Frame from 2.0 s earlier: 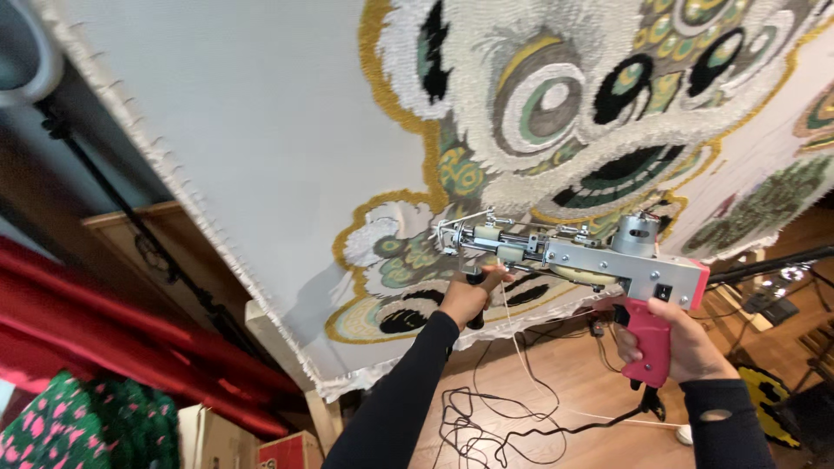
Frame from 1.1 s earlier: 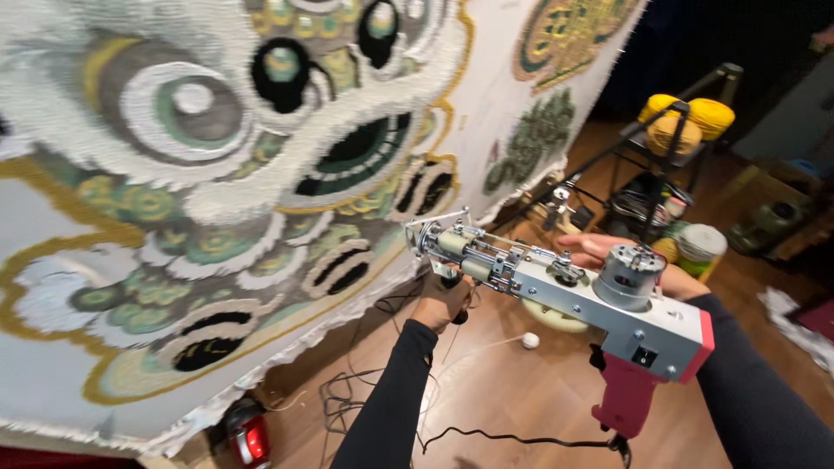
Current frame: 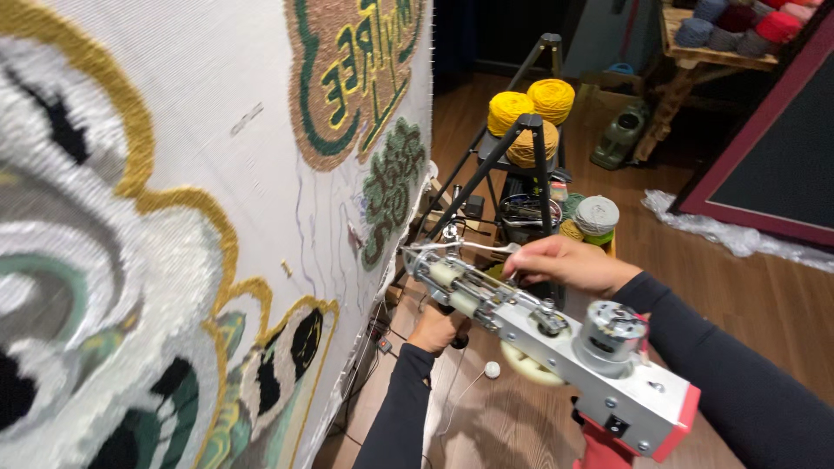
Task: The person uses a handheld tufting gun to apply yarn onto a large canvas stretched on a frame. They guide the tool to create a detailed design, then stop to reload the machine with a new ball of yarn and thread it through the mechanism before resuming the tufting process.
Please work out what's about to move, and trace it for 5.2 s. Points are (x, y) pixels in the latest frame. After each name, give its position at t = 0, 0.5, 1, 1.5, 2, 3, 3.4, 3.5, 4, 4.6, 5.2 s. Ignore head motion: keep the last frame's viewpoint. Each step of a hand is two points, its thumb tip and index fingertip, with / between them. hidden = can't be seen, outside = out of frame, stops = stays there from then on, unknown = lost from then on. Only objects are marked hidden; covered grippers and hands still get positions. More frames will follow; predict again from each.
silver and pink tufting gun: (558, 349) (435, 317) (406, 332) (415, 327) (419, 298) (446, 303) (453, 295) (456, 291) (481, 287) (472, 339) (446, 401)
light grey yarn ball: hidden hidden hidden hidden hidden hidden hidden (561, 236) (593, 245) (547, 263) (556, 299)
white yarn strand: (493, 249) (623, 220) (568, 258) (544, 285) (521, 317) (504, 345) stops
left hand: (469, 307)/(467, 308) (415, 267)/(417, 262) (426, 252)/(442, 260) (447, 251)/(464, 260) (473, 250)/(481, 265) (481, 278)/(488, 284) (491, 271)/(499, 275) (496, 265)/(504, 268) (535, 255)/(537, 245) (531, 287)/(513, 260) (507, 351)/(496, 322)
right hand: (520, 260)/(507, 273) (656, 173)/(640, 184) (597, 217)/(599, 230) (569, 243)/(570, 252) (539, 272)/(536, 281) (525, 249)/(520, 240) (540, 244)/(543, 228) (555, 246)/(564, 228) (614, 235)/(578, 239) (571, 257)/(545, 258) (562, 330)/(573, 280)

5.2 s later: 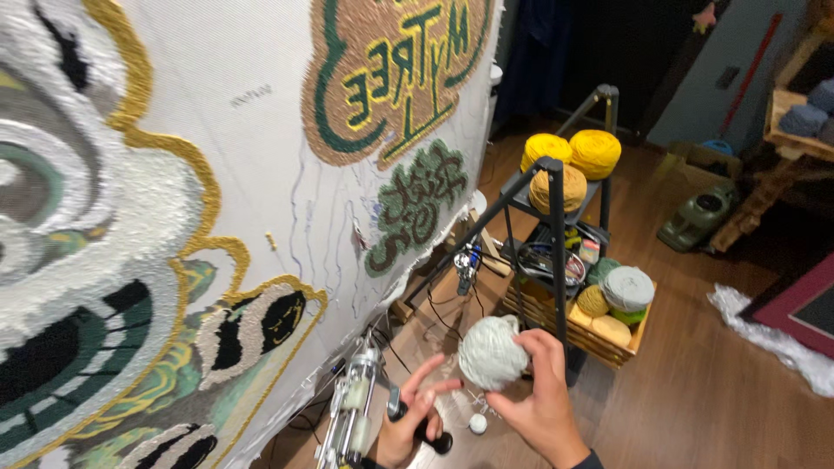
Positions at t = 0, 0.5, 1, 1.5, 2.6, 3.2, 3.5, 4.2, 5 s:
silver and pink tufting gun: (349, 423) (317, 429) outside outside outside outside outside outside outside
light grey yarn ball: (494, 352) (430, 369) (457, 358) (458, 403) (419, 386) (413, 373) (412, 373) (411, 370) (368, 384)
left hand: (429, 392)/(437, 360) (416, 382)/(423, 340) (409, 385)/(418, 338) (417, 394)/(433, 343) (415, 393)/(415, 347) (416, 389)/(404, 342) (413, 384)/(405, 346) (404, 379)/(402, 347) (356, 390)/(366, 352)
right hand: (491, 389)/(515, 336) (441, 423)/(446, 355) (480, 363)/(474, 324) (494, 351)/(462, 356) (443, 374)/(450, 339) (438, 385)/(441, 378) (441, 384)/(445, 374) (481, 380)/(482, 377) (595, 336)/(588, 316)

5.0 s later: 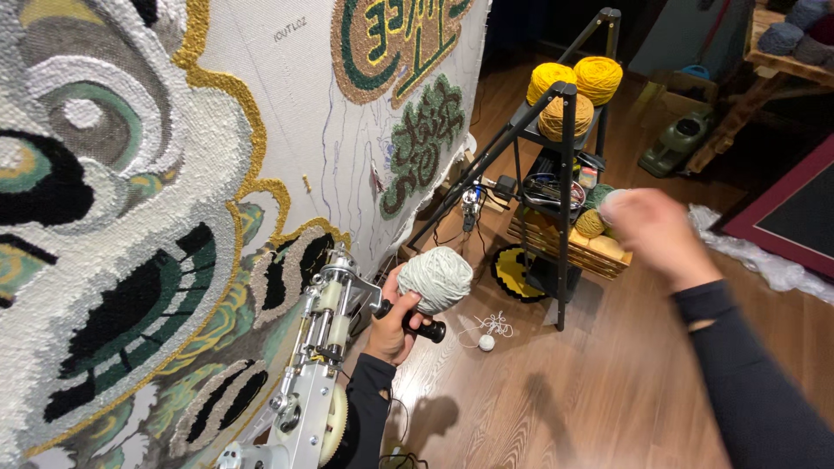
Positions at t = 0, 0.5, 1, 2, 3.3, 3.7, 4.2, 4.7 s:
silver and pink tufting gun: (302, 391) (334, 386) (360, 416) (392, 413) (420, 399) (353, 412) outside outside
light grey yarn ball: (434, 280) (463, 301) (498, 351) (472, 396) (494, 278) stops
left hand: (416, 293)/(416, 264) (444, 307)/(446, 284) (429, 354)/(424, 362) (437, 375)/(429, 384) (493, 363)/(497, 377) (422, 365)/(424, 375) (367, 361)/(376, 377) (389, 335)/(393, 356)
right hand: (614, 222)/(606, 208) (474, 299)/(457, 281) (497, 349)/(495, 344) (470, 406)/(481, 389) (507, 365)/(512, 377) (585, 323)/(594, 338) (517, 315)/(501, 311) (433, 357)/(436, 363)

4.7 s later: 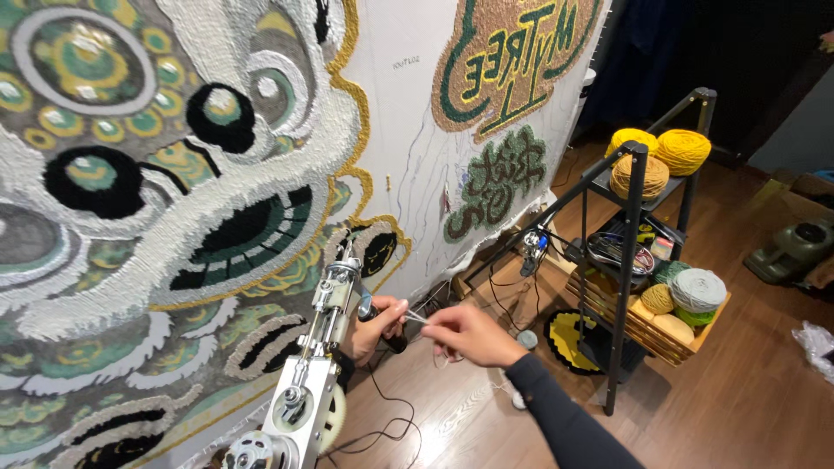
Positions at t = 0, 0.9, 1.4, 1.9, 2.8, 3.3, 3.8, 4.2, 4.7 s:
silver and pink tufting gun: (306, 384) (257, 453) (290, 454) (335, 462) (347, 467) outside outside outside outside
left hand: (402, 306)/(400, 324) (352, 372)/(365, 362) (343, 371)/(340, 369) (337, 375)/(320, 369) (335, 386)/(323, 370) (340, 388)/(327, 371) (339, 388)/(325, 374) (338, 389)/(326, 374) (352, 394)/(337, 374)
right hand: (428, 331)/(429, 341) (415, 269)/(412, 255) (363, 329)/(357, 328) (352, 367)/(351, 359) (342, 383)/(341, 369) (347, 379)/(346, 369) (346, 380)/(344, 365) (347, 388)/(348, 370) (371, 391)/(368, 378)

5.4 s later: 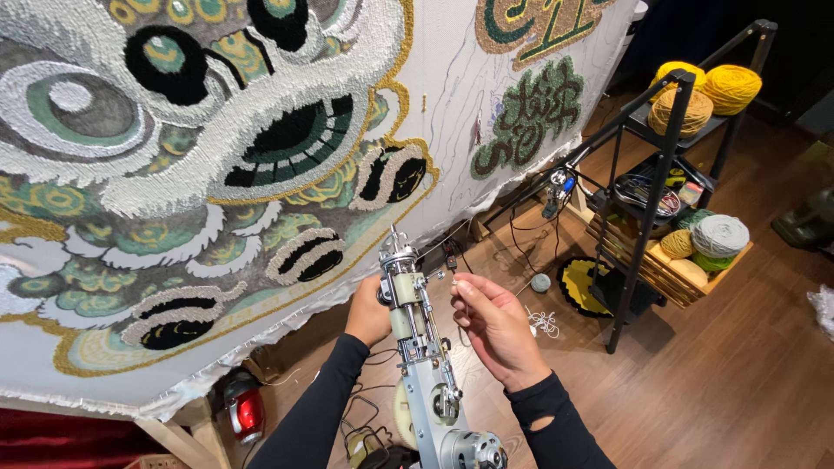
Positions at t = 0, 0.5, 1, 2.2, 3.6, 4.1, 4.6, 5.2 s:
silver and pink tufting gun: (427, 378) (444, 383) (447, 382) (471, 368) (469, 193) (480, 201) (487, 202) (471, 225)
red and white yarn threader: (476, 130) (476, 130) (476, 130) (476, 130) (476, 130) (494, 89) (472, 124) (452, 121)
left hand: (409, 300)/(399, 288) (430, 302)/(423, 290) (434, 299)/(425, 284) (458, 282)/(448, 274) (465, 154)/(468, 137) (455, 162)/(446, 153) (464, 156)/(458, 151) (456, 179)/(441, 161)
right hand: (467, 288)/(456, 280) (474, 290)/(470, 284) (480, 293)/(476, 284) (494, 265)/(490, 259) (497, 103)/(499, 101) (488, 78)/(491, 79) (468, 91)/(459, 94) (447, 92)/(435, 97)

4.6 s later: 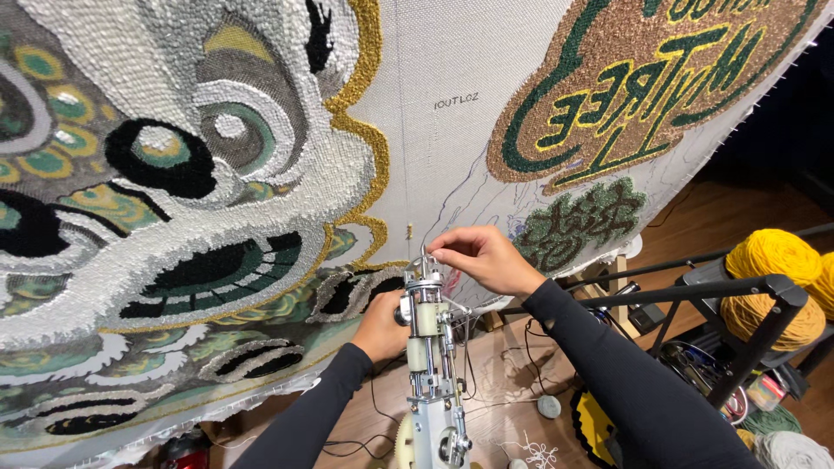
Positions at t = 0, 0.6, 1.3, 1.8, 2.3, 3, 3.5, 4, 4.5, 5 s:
silver and pink tufting gun: (437, 401) (424, 398) (425, 398) (422, 396) (422, 396) (417, 394) (405, 389) stops
red and white yarn threader: (450, 278) (422, 270) (418, 268) hidden hidden hidden (372, 273) (376, 272) hidden hidden
left hand: (425, 323)/(422, 310) (424, 327)/(413, 295) (425, 327)/(413, 295) (421, 329)/(412, 295) (420, 324)/(413, 299) (417, 322)/(411, 293) (412, 321)/(413, 288) (410, 320)/(418, 290) (410, 318)/(409, 294) (410, 320)/(411, 291)
right hand: (440, 256)/(429, 252) (409, 254)/(395, 254) (405, 255)/(394, 259) (405, 259)/(385, 255) (403, 258)/(384, 250) (396, 261)/(382, 259) (403, 257)/(387, 246) (407, 256)/(395, 243) stops

